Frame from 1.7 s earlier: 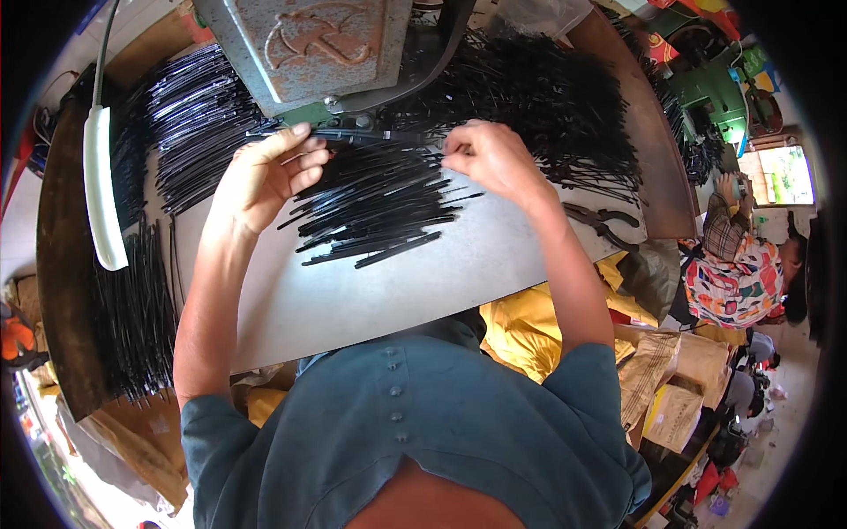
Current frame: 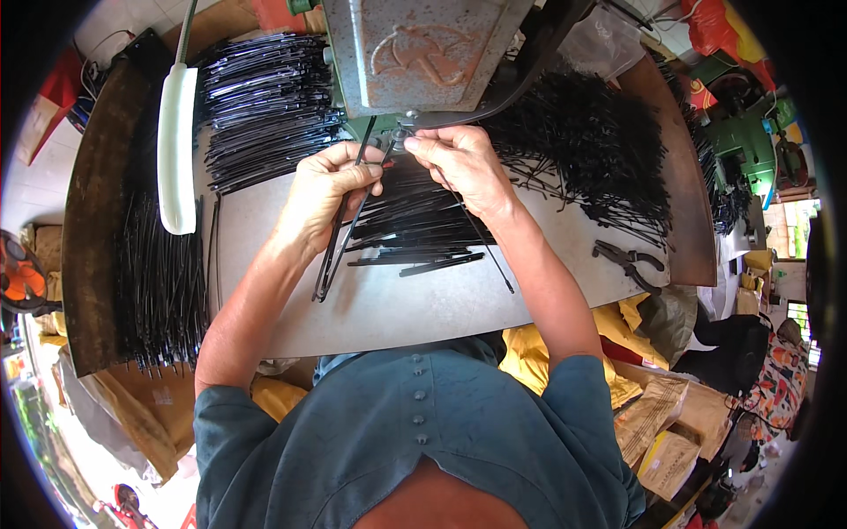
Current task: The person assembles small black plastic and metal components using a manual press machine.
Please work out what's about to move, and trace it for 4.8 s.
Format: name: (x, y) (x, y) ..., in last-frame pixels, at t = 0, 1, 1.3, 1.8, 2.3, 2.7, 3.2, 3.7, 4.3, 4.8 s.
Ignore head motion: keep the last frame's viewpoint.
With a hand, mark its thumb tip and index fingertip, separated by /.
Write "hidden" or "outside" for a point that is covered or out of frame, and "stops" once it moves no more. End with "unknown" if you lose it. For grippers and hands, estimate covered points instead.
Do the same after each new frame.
black hinged umbrella rib assembly: (343, 216) (358, 216) (358, 216) (357, 215) (273, 227) hidden hidden hidden hidden hidden
thin black tipped rod: (474, 225) (418, 231) (410, 228) (387, 228) (300, 244) (227, 243) stops
short black metal strut: hidden hidden hidden hidden hidden hidden hidden (377, 162) (372, 144) (372, 143)
thin black hooked wire: hidden hidden hidden hidden hidden hidden (491, 153) (414, 169) (415, 144) (414, 142)
left hand: (381, 166)/(382, 157) (388, 161)/(383, 171) (387, 159)/(382, 170) (391, 155)/(376, 151) (314, 184)/(309, 176) (326, 205)/(323, 200) (383, 182)/(387, 175) (368, 146)/(366, 157) (367, 157)/(369, 146) (373, 154)/(375, 140)
right hand: (411, 143)/(411, 152) (408, 139)/(404, 151) (404, 138)/(400, 152) (414, 141)/(410, 156) (541, 156)/(538, 153) (502, 163)/(500, 160) (496, 151)/(496, 146) (418, 184)/(418, 190) (418, 149)/(416, 156) (417, 146)/(413, 151)

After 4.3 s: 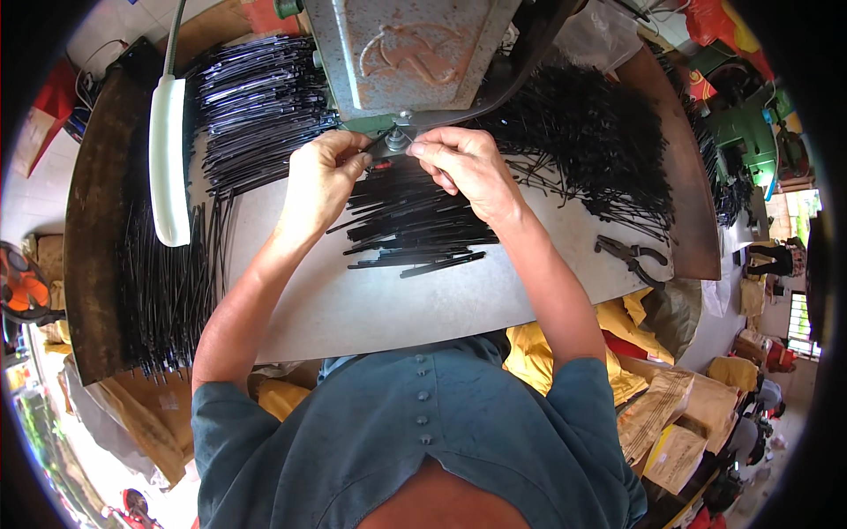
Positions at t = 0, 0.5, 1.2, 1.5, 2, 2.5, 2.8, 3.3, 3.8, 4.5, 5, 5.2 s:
short black metal strut: (369, 144) (369, 143) (369, 144) (413, 146) (460, 164) (455, 133) (457, 134) (450, 131) hidden hidden hidden hidden
thin black hooked wire: (413, 143) (412, 141) (411, 141) (410, 143) (456, 145) hidden hidden hidden hidden hidden hidden hidden
long black channel rib: hidden hidden hidden hidden hidden (315, 165) (317, 180) (322, 180) (320, 175) (355, 210) (388, 151) (399, 143)
left hand: (365, 158)/(367, 146) (371, 155)/(372, 140) (369, 152)/(372, 135) (364, 157)/(368, 145) (305, 168)/(307, 162) (330, 152)/(352, 135) (345, 164)/(364, 137) (355, 159)/(368, 137) (345, 164)/(365, 133) (360, 195)/(359, 215) (360, 166)/(369, 137) (382, 198)/(383, 185)
right hand: (416, 149)/(415, 155) (415, 145)/(411, 150) (412, 146)/(409, 146) (413, 145)/(408, 148) (463, 131)/(453, 141) (448, 129)/(441, 129) (447, 127)/(440, 128) (440, 124)/(432, 125) (437, 125)/(432, 123) (355, 177)/(367, 177) (434, 118)/(428, 120) (442, 106)/(431, 109)

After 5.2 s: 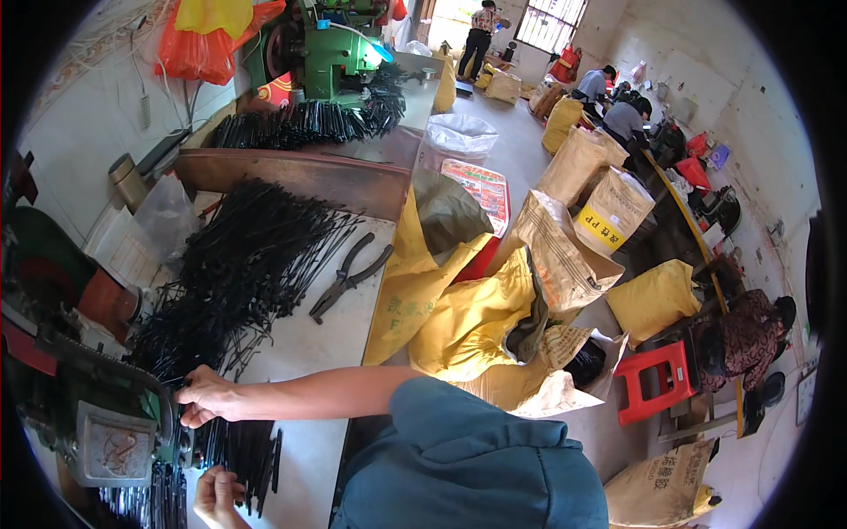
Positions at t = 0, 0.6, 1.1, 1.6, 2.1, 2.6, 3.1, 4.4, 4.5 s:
short black metal strut: hidden hidden hidden hidden (230, 471) (236, 506) stops
long black channel rib: (189, 443) (183, 429) (178, 436) (178, 435) (205, 466) (223, 504) stops
left hand: (219, 477)/(214, 469) (174, 461)/(184, 459) (173, 461)/(178, 459) (175, 460)/(182, 458) (174, 472)/(179, 473) (199, 469)/(199, 469) stops
right hand: (174, 397)/(176, 401) (182, 386)/(183, 393) (177, 386)/(181, 393) (182, 386)/(183, 398) (259, 263)/(250, 261) (209, 394)/(198, 398) (188, 437)/(194, 440) stops

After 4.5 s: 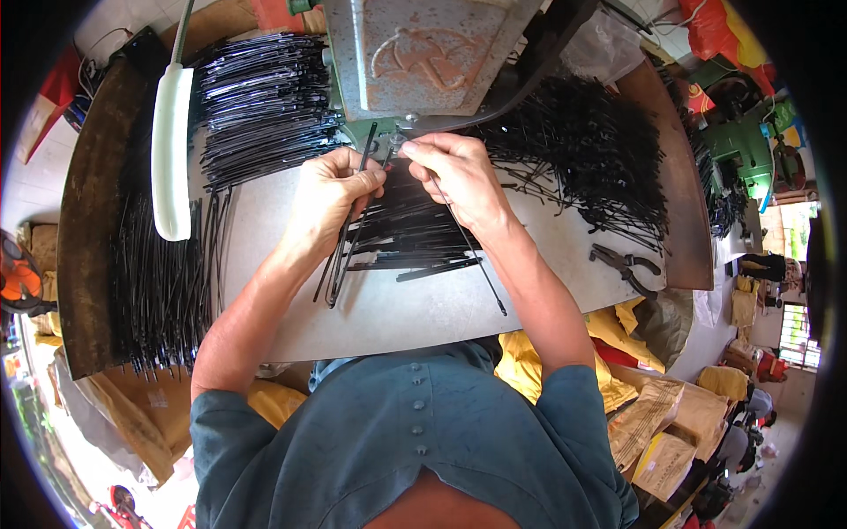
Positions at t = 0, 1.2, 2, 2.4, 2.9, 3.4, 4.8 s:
long black channel rib: (348, 218) (354, 214) (359, 216) (356, 213) (220, 259) hidden hidden
thin black tipped rod: (463, 234) hidden (410, 234) (391, 233) (247, 247) (234, 247) (234, 247)
left hand: (385, 170)/(377, 177) (390, 162)/(380, 172) (393, 158)/(385, 163) (389, 159)/(373, 158) (243, 211)/(241, 191) (383, 192)/(393, 184) (348, 178)/(353, 173)

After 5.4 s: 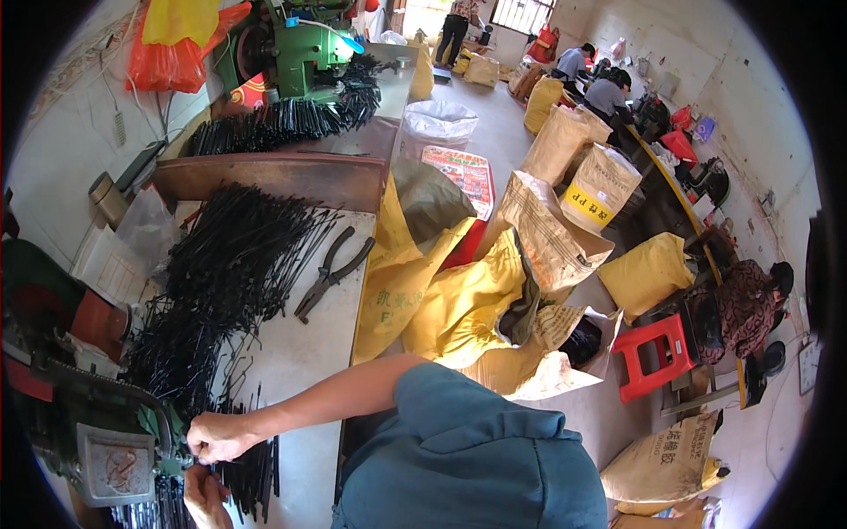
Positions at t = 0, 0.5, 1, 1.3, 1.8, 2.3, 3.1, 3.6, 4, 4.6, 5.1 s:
short black metal strut: hidden (192, 467) (191, 467) (194, 470) (188, 472) (182, 477) (184, 481) (189, 482) (190, 485) (189, 488) (187, 475)
thin black hooked wire: hidden hidden hidden hidden (191, 441) (184, 421) (188, 433) (188, 432) (187, 428) (187, 421) (186, 415)
left hand: (209, 479)/(211, 474) (191, 476)/(192, 470) (188, 479)/(187, 474) (190, 483)/(187, 477) (196, 483)/(187, 473) (185, 489)/(182, 486) (198, 497)/(172, 477) (197, 491)/(185, 477) (190, 492)/(189, 485) (191, 496)/(185, 487) (193, 480)/(185, 470)
right hand: (206, 462)/(208, 461) (195, 438)/(204, 443) (190, 429)/(199, 437) (188, 432)/(195, 440) (199, 444)/(199, 446) (182, 413)/(184, 417) (184, 431)/(185, 428) (186, 433)/(184, 429) (181, 449)/(180, 446) (181, 450)/(180, 447) (184, 420)/(183, 421)

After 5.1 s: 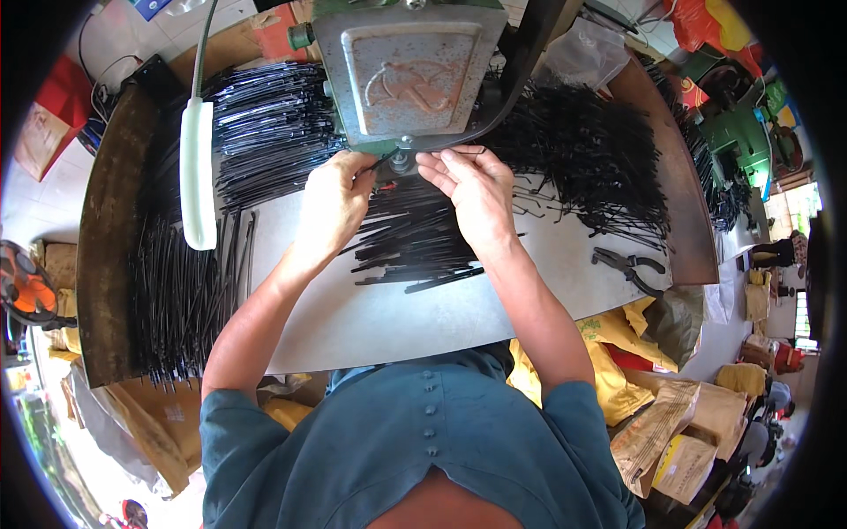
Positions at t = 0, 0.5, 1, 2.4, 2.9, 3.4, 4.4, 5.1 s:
short black metal strut: (371, 167) (377, 167) (375, 166) (493, 200) (449, 215) (442, 206) (367, 194) hidden
thin black hooked wire: (457, 152) (455, 152) (454, 153) (485, 196) (440, 178) (432, 171) hidden hidden
long black channel rib: hidden hidden hidden hidden (303, 197) (332, 205) (344, 244) (378, 175)
left hand: (368, 175)/(374, 162) (374, 177)/(379, 164) (373, 174)/(378, 162) (299, 186)/(310, 174) (354, 175)/(362, 160) (368, 172)/(374, 160) (353, 213)/(350, 234) (358, 177)/(371, 185)
right hand: (449, 150)/(444, 149) (447, 150)/(444, 148) (445, 149)/(443, 147) (478, 197)/(480, 191) (429, 177)/(442, 198) (425, 164)/(427, 188) (368, 180)/(372, 193) (449, 144)/(439, 147)

